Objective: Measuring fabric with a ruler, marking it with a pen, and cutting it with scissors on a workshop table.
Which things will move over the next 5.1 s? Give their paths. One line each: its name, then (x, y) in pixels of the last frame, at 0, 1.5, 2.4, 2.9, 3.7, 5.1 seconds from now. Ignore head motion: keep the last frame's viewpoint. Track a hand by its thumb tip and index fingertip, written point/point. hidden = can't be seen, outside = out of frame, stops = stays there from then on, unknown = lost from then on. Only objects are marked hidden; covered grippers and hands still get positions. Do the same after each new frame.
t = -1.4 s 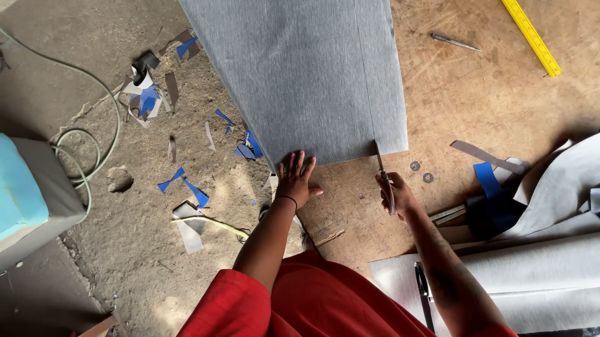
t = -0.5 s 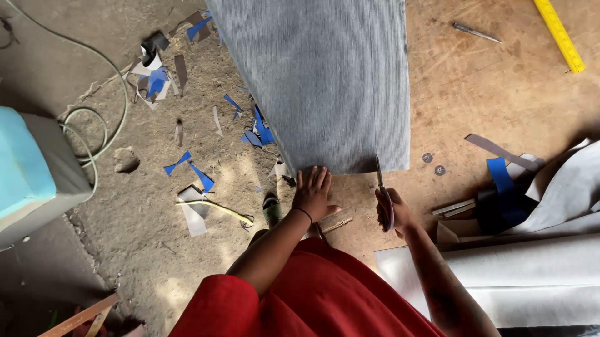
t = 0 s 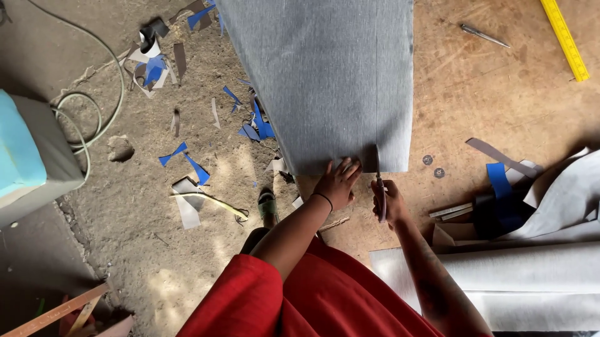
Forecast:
scissors with dark handles: (380, 183) (378, 164) (378, 127) (378, 112) (378, 94) (375, 141)
left hand: (352, 195)/(362, 167) (377, 202)/(375, 177) (379, 201)/(381, 170) (380, 201)/(382, 169) (380, 201)/(382, 169) (362, 199)/(370, 179)
right hand: (372, 180)/(376, 184) (372, 156)/(376, 160) (370, 118)/(378, 123) (370, 105)/(377, 110) (368, 83)/(377, 91) (368, 135)/(373, 142)

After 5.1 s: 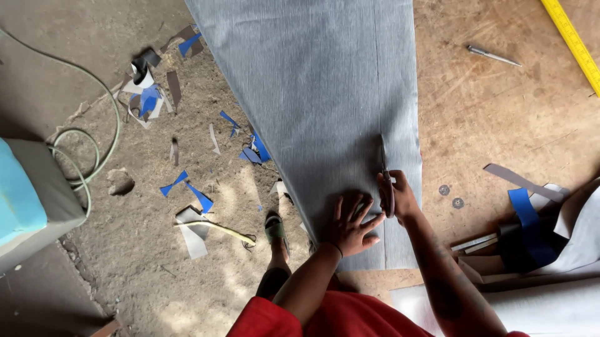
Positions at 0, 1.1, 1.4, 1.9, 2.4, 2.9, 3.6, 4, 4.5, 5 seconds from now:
scissors with dark handles: (387, 177) (384, 149) (383, 137) (383, 123) (380, 105) (380, 81) (379, 62) (379, 54) (381, 55) (377, 39)
left hand: (378, 237)/(384, 216) (377, 239)/(387, 220) (377, 239)/(387, 219) (377, 239)/(387, 219) (376, 239)/(386, 220) (376, 239)/(385, 219) (376, 238)/(384, 219) (377, 238)/(385, 220) (368, 186)/(379, 185) (371, 141)/(390, 128)
right hand: (379, 173)/(384, 176) (373, 139)/(382, 147) (374, 129)/(382, 138) (372, 115)/(381, 123) (369, 98)/(380, 106) (370, 75)/(379, 83) (372, 54)/(376, 62) (372, 47)/(375, 56) (372, 48)/(379, 57) (369, 34)/(373, 47)

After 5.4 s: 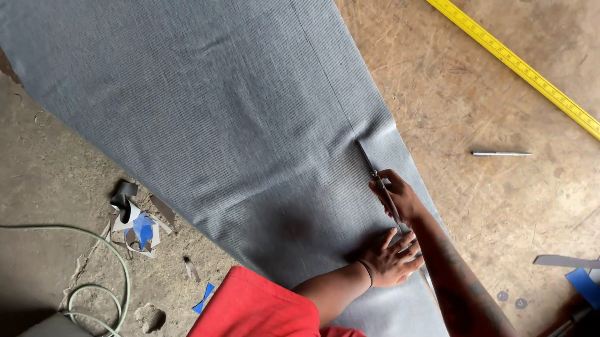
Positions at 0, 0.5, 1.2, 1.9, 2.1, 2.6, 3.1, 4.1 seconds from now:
scissors with dark handles: (379, 182) (367, 151) (352, 124) (347, 118) (346, 118) (341, 110) (333, 85) (306, 34)
left hand: (410, 274)/(424, 258) (411, 272)/(420, 258) (408, 272)/(419, 260) (412, 282)/(421, 267) (397, 242)/(402, 240) (370, 214)/(390, 197) (371, 212)/(390, 196) (371, 212)/(385, 198)
right hand: (370, 182)/(374, 184) (358, 150)/(361, 154) (342, 124)/(347, 127) (339, 120)/(345, 128) (338, 121)/(345, 127) (330, 111)/(339, 115) (321, 86)/(330, 92) (295, 29)/(303, 40)

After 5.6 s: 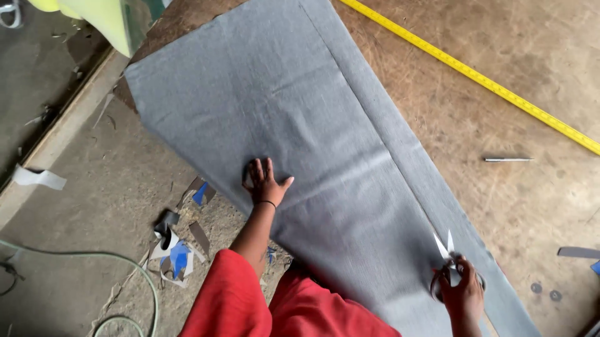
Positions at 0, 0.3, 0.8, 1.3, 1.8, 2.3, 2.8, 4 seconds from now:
scissors with dark handles: (452, 266) (476, 300) (488, 328) (433, 214) (377, 112) (363, 107) (361, 105) (337, 59)
large gray fabric sheet with black backing: (305, 168) (316, 181) (317, 181) (283, 158) stops
left hand: (296, 178)/(269, 159) (308, 211)/(281, 187) (311, 234)/(285, 206) (379, 171)/(384, 154) (391, 168)/(394, 146) (391, 175)/(395, 154) (390, 178)/(395, 157) (388, 172)/(394, 153)
right hand: (439, 277)/(463, 261) (461, 311)/(484, 296) (467, 332)/(491, 324) (421, 211)/(431, 203) (369, 108)/(373, 114) (355, 107)/(360, 111) (353, 101)/(357, 106) (329, 55)/(335, 63)

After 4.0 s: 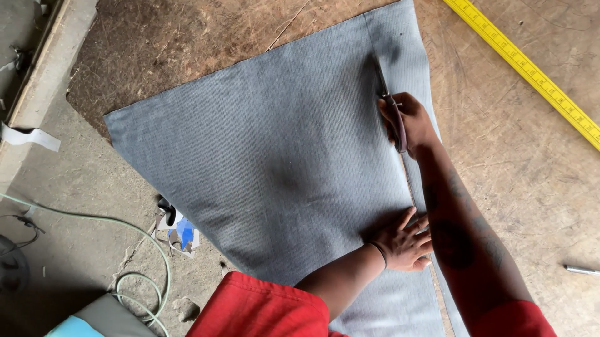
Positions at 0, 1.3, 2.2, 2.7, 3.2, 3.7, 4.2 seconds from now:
scissors with dark handles: (390, 103) (463, 124) (522, 271) stops
large gray fabric sheet with black backing: (286, 168) (286, 168) (286, 168) (286, 168) (320, 177) (317, 176) (387, 216)
long gray fabric strip: (417, 183) (417, 183) outside outside outside stops
left hand: (427, 262)/(442, 237) (433, 264)/(449, 233) (343, 288)/(334, 260) (333, 296)/(324, 265) (238, 294)/(245, 276) (249, 277)/(241, 285) (271, 266)/(270, 252)
right hand: (378, 102)/(384, 105) (443, 138)/(469, 119) outside (564, 314)/outside (386, 329)/(422, 322) (383, 319)/(409, 322) outside

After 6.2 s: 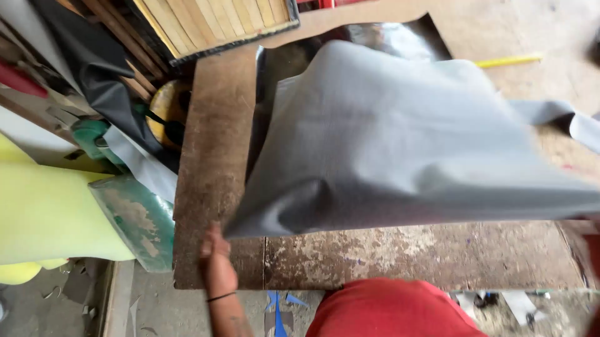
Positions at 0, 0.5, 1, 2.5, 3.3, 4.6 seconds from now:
large gray fabric sheet with black backing: (384, 145) (354, 173) (354, 179) (352, 168) (361, 200) (333, 196)
left hand: (213, 232)/(216, 229) (260, 256)/(263, 262) (261, 267)/(265, 278) (259, 228)/(269, 240) (265, 244)/(264, 242) (283, 230)/(290, 236)

